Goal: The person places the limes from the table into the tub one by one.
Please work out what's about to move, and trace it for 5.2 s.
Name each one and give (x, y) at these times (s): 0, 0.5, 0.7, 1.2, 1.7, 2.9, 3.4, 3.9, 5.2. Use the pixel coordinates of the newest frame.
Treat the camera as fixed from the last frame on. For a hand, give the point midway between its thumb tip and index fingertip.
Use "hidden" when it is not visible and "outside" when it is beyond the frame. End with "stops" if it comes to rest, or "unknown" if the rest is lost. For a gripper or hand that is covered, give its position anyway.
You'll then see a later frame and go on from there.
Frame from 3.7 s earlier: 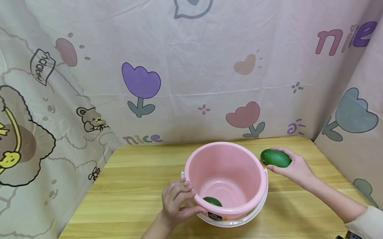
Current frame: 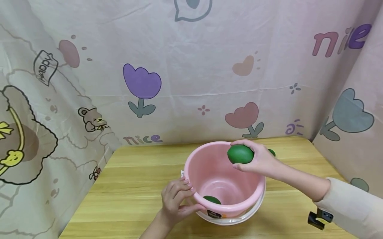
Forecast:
green lime: (241, 155) (232, 156) (231, 155) (230, 201) stops
right hand: (230, 156) (221, 158) (220, 157) (219, 152) (219, 151) (226, 143) (229, 140) (233, 138) (244, 134)

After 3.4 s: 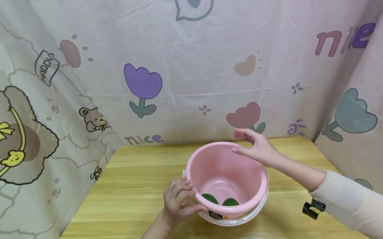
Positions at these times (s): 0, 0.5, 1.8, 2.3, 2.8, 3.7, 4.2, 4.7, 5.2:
right hand: (231, 141) (234, 138) (245, 135) (250, 133) (255, 131) (262, 130) (265, 129) (268, 130) (269, 131)

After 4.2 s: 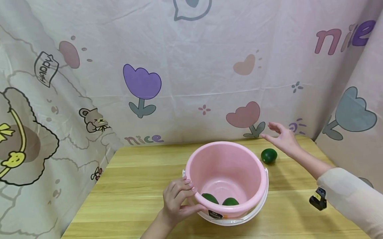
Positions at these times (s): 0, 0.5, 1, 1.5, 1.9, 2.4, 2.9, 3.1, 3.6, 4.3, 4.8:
right hand: (264, 129) (268, 129) (269, 131) (271, 136) (268, 141) (265, 149) (263, 152) (263, 152) (262, 154) (264, 157) (267, 156)

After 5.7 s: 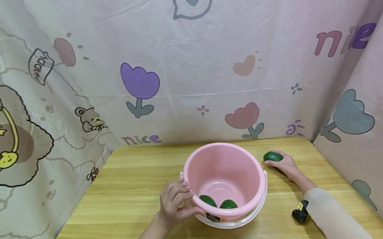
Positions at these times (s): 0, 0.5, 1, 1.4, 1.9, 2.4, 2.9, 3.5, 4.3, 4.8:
green lime: (273, 157) (274, 158) (275, 157) (274, 156) (275, 156) (275, 156) (276, 155) (277, 153) (280, 154) (281, 157)

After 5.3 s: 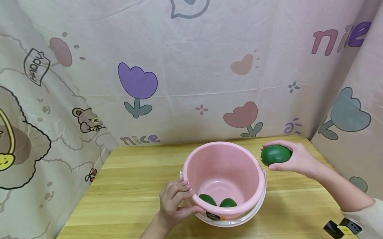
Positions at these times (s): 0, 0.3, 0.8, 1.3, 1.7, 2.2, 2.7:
green lime: (276, 155) (268, 156) (258, 157) (246, 155) (239, 154) (230, 166) (222, 188)
right hand: (264, 157) (257, 158) (247, 160) (235, 159) (227, 157) (223, 151) (225, 151)

